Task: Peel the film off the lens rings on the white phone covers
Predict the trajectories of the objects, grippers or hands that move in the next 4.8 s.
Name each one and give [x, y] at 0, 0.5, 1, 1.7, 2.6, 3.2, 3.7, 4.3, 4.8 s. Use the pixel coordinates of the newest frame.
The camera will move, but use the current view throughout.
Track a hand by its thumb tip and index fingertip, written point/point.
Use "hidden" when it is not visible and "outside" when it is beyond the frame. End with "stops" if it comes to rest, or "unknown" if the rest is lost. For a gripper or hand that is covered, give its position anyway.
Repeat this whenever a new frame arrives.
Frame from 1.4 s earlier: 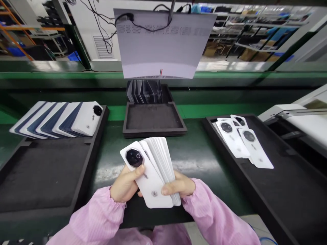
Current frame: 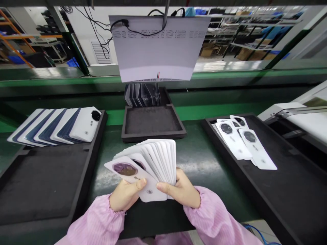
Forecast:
stack of white phone covers with blue inner sides: [145, 170] [156, 177] [149, 186] [140, 183] [139, 178] [136, 177] [134, 176] [128, 175] [136, 176]
white phone cover with black lens ring: hidden hidden hidden hidden [174, 130] [224, 132] [181, 126] [158, 123] [158, 123]
white phone cover with black lens ring: hidden hidden hidden hidden [162, 149] [171, 155] [168, 155] [164, 159] [181, 189]
left hand: [146, 179]/[152, 173] [155, 189]/[156, 193] [151, 197]/[154, 199] [147, 193]/[153, 183] [139, 183]/[148, 175] [137, 180]/[144, 166] [132, 177]/[137, 160] [128, 181]/[132, 161] [136, 178]/[142, 166]
right hand: [156, 184]/[155, 182] [180, 166]/[179, 149] [169, 167]/[162, 165] [159, 148]/[155, 147] [184, 93]/[187, 101] [184, 108]/[183, 108] unknown

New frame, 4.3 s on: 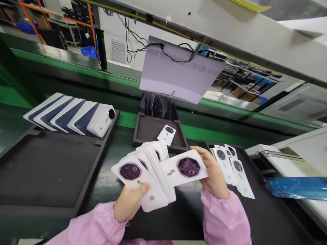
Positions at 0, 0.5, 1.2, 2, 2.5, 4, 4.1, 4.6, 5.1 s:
stack of white phone covers with blue inner sides: [145, 176] [151, 179] [155, 173] [163, 171] [167, 181] [159, 184] [160, 185] [165, 190] [166, 190]
white phone cover with black lens ring: [183, 169] [206, 196] hidden hidden hidden hidden hidden hidden hidden
left hand: [147, 181]/[147, 164] [153, 181]/[156, 171] [155, 182]/[153, 167] [162, 191]/[156, 162] [169, 200]/[173, 191] [164, 204]/[166, 210] [164, 204]/[167, 211] [165, 208]/[168, 216] [167, 211]/[169, 219]
right hand: [206, 160]/[191, 147] [227, 171]/[229, 161] [159, 183]/[165, 159] [156, 183]/[161, 170] [173, 187]/[175, 162] [197, 192]/[209, 183] [200, 195]/[209, 185] [213, 223]/[200, 208] [221, 230]/[201, 210]

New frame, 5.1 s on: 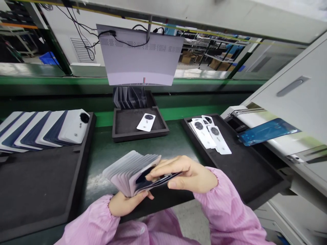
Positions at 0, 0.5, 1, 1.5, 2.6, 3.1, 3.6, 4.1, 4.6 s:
stack of white phone covers with blue inner sides: [137, 174] [138, 172] [132, 178] [136, 172] [139, 166] [139, 167] [140, 165] [139, 163] [137, 161]
left hand: [147, 191]/[152, 197] [147, 193]/[153, 199] [145, 192]/[151, 198] [146, 191]/[151, 196] [142, 187]/[148, 175] [136, 176]/[145, 165] [131, 169]/[145, 165] [139, 173]/[142, 160] [138, 174]/[141, 161]
right hand: [169, 188]/[151, 178] [158, 182]/[149, 172] [158, 192]/[166, 176] [151, 171]/[156, 154] [151, 162]/[152, 153] [146, 160]/[148, 152] [147, 161]/[149, 154] [149, 159]/[149, 152] [150, 158]/[151, 150]

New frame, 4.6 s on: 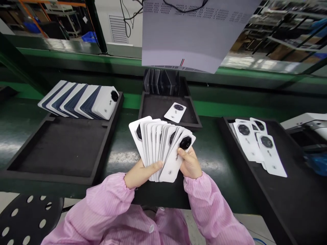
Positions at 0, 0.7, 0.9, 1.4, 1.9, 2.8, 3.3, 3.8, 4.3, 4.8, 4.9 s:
stack of white phone covers with blue inner sides: [161, 148] [164, 143] [164, 144] [162, 146] [166, 148] [166, 146] [167, 150] [161, 152] [161, 145] [159, 142] [162, 142]
left hand: [162, 162]/[166, 149] [165, 160]/[171, 150] [167, 164]/[170, 148] [166, 165]/[167, 147] [165, 166]/[166, 148] [158, 169]/[168, 161] [157, 173]/[167, 167] [164, 167]/[168, 155] [166, 165]/[168, 150] [157, 156]/[165, 147] [158, 155]/[165, 149]
right hand: [178, 148]/[178, 141] [186, 142]/[185, 137] [185, 142]/[184, 137] [185, 145]/[184, 139] [187, 146]/[187, 141] [187, 152]/[188, 146] [178, 159]/[181, 152] [167, 164]/[172, 155] [165, 157]/[171, 145] [163, 134]/[164, 131] [165, 132]/[166, 131]

